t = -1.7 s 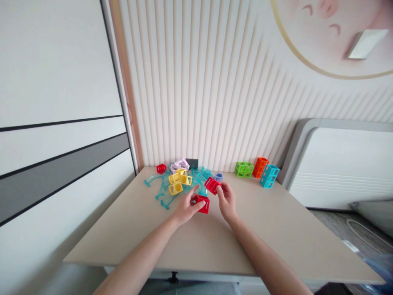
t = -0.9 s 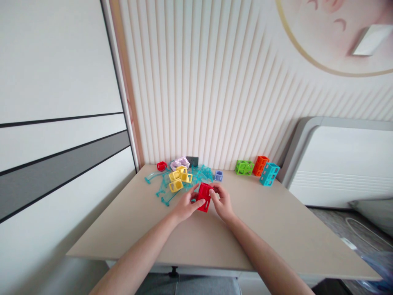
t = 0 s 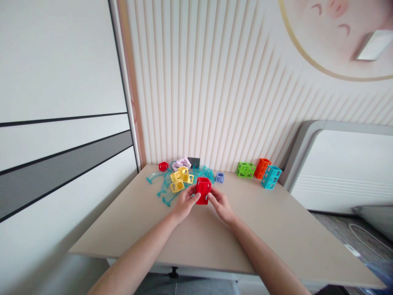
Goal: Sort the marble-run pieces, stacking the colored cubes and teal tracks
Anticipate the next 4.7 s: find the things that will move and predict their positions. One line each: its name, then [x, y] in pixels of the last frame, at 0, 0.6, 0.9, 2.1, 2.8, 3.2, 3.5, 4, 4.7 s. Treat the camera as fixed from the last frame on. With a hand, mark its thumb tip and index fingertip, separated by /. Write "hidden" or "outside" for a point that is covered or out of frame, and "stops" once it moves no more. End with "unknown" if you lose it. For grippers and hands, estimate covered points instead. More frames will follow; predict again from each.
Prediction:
red cube: [203, 197] [203, 197] [203, 197] [203, 198] [204, 199] [203, 200] [204, 200] [204, 197] [211, 186]
red cube: [204, 185] [205, 186] [206, 186] [206, 186] [205, 186] [204, 187] [204, 187] [204, 185] [216, 177]
red cube: [163, 166] [163, 166] [163, 166] [163, 166] [163, 166] [163, 165] [162, 162] [160, 153] [192, 177]
left hand: [200, 193]/[202, 186] [201, 195]/[201, 186] [197, 190]/[200, 188] [181, 171]/[188, 174] unknown
right hand: [208, 194]/[203, 188] [209, 195]/[202, 189] [210, 194]/[202, 194] [212, 192]/[204, 196] [212, 193]/[204, 195] [211, 194]/[204, 194] [211, 194]/[204, 194] [211, 192]/[204, 188] [220, 183]/[215, 180]

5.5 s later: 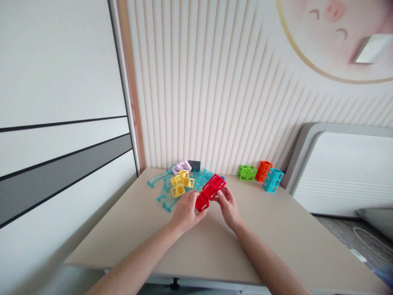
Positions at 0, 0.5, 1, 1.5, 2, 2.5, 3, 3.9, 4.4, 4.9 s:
red cube: [209, 191] [208, 195] [203, 193] [204, 193] [205, 194] [204, 194] [203, 198] [203, 195] [200, 193] [222, 180]
red cube: [217, 183] [213, 184] [205, 180] [205, 180] [207, 181] [206, 182] [204, 184] [204, 182] [199, 180] [226, 173]
red cube: [201, 202] [203, 207] [202, 205] [202, 206] [202, 206] [202, 206] [203, 209] [201, 207] [202, 203] [218, 188]
left hand: [206, 207]/[202, 196] [203, 203]/[200, 192] [199, 198]/[199, 193] [199, 199]/[199, 194] [200, 200]/[199, 193] [197, 197]/[198, 194] [197, 200]/[195, 199] [198, 202]/[200, 192] [198, 201]/[195, 192] [196, 197]/[195, 190]
right hand: [219, 190]/[217, 185] [217, 193]/[213, 186] [207, 201]/[202, 193] [208, 201]/[202, 195] [207, 203]/[203, 193] [207, 204]/[202, 194] [208, 206]/[201, 195] [205, 203]/[202, 195] [197, 208]/[203, 189] [219, 193]/[224, 182]

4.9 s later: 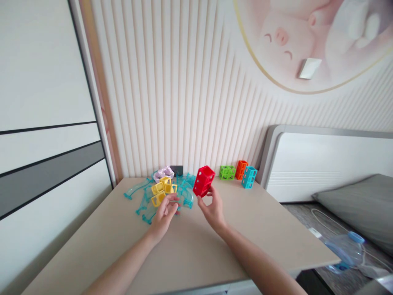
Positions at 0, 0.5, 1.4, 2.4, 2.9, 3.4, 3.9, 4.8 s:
red cube: [203, 183] [262, 183] [260, 187] stops
red cube: [206, 175] [265, 177] [262, 180] stops
red cube: [200, 191] [259, 190] [257, 193] stops
left hand: [178, 203]/[177, 196] [185, 213]/[186, 217] [188, 217]/[188, 220] [193, 227]/[192, 232] unknown
right hand: [200, 195]/[205, 184] [255, 191]/[263, 188] [253, 193]/[265, 190] [220, 197]/[216, 195] [218, 196]/[215, 199] [218, 197]/[214, 200] [189, 190]/[184, 188] [171, 193]/[169, 184]

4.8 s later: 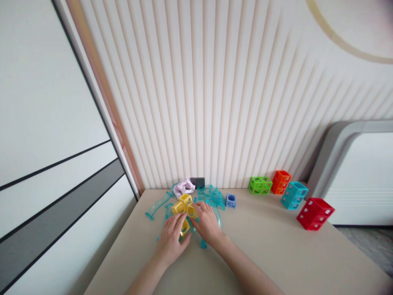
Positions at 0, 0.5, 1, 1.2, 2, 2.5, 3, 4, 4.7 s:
yellow cube: [192, 211] [192, 209] [194, 205] [196, 204] [201, 199] [197, 201] [199, 199] [204, 198] [192, 220]
yellow cube: [179, 208] [179, 208] [179, 208] [179, 208] [179, 208] [179, 208] [179, 208] [182, 206] [184, 202]
left hand: [186, 231]/[187, 214] [180, 230]/[185, 211] [181, 229]/[186, 215] [182, 230]/[186, 214] [187, 233]/[185, 211] [207, 265]/[214, 237] [207, 263]/[216, 235] [185, 205]/[183, 198] [187, 199]/[186, 196]
right hand: [193, 218]/[191, 205] [192, 215]/[192, 205] [196, 205]/[195, 200] [200, 199]/[199, 194] [207, 193]/[202, 194] [203, 197]/[199, 203] [204, 195]/[201, 201] [204, 191]/[202, 196] [190, 212]/[187, 217]

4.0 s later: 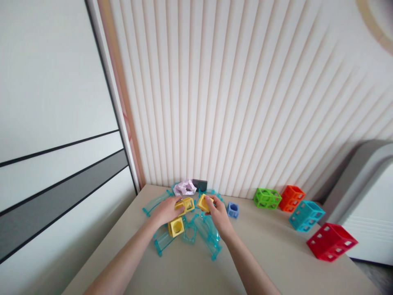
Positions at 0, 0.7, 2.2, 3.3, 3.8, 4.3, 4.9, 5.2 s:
yellow cube: [205, 203] [190, 225] [184, 231] [221, 212] [222, 213] [223, 215] stops
yellow cube: [181, 207] [184, 204] [180, 193] [201, 196] [191, 193] [193, 195] [197, 202] [197, 199]
yellow cube: [189, 204] [190, 197] [184, 183] [215, 193] [214, 192] [210, 195] [210, 209] [211, 206]
left hand: [184, 207]/[183, 199] [187, 201]/[186, 198] [183, 186]/[181, 183] [206, 209]/[203, 183] [194, 190]/[196, 185] [196, 188]/[199, 189] [199, 197]/[200, 190] [205, 207]/[201, 185]
right hand: [206, 195]/[203, 200] [188, 216]/[185, 220] [184, 224]/[184, 233] [217, 193]/[210, 192] [216, 198]/[213, 187] [213, 203]/[212, 190] [214, 206]/[209, 200] [215, 200]/[210, 196]

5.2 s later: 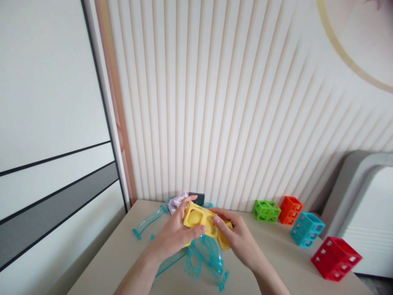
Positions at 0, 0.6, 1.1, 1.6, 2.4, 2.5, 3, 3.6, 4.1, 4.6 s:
yellow cube: [225, 236] [215, 228] [211, 225] [210, 220] [209, 220] [209, 225] [214, 227] [211, 219] [211, 226] [212, 230]
yellow cube: [195, 216] [184, 207] [182, 207] [181, 207] [183, 206] [189, 209] [194, 211] [189, 207] [189, 208] [190, 211]
yellow cube: [211, 225] [201, 206] [200, 204] [198, 201] [198, 201] [205, 206] [209, 207] [204, 203] [206, 205] [208, 208]
left hand: [203, 225]/[198, 199] [193, 207]/[188, 194] [193, 210]/[186, 192] [191, 204]/[189, 194] [195, 205]/[186, 195] [199, 209]/[189, 196] [205, 217]/[197, 200] [203, 214]/[191, 197] [202, 219]/[191, 196] [204, 220]/[196, 200]
right hand: [213, 217]/[208, 211] [210, 227]/[212, 202] [210, 230]/[212, 202] [208, 232]/[214, 202] [208, 226]/[213, 205] [207, 225]/[211, 207] [212, 219]/[216, 208] [209, 222]/[209, 209] [216, 219]/[212, 206] [215, 220]/[209, 208]

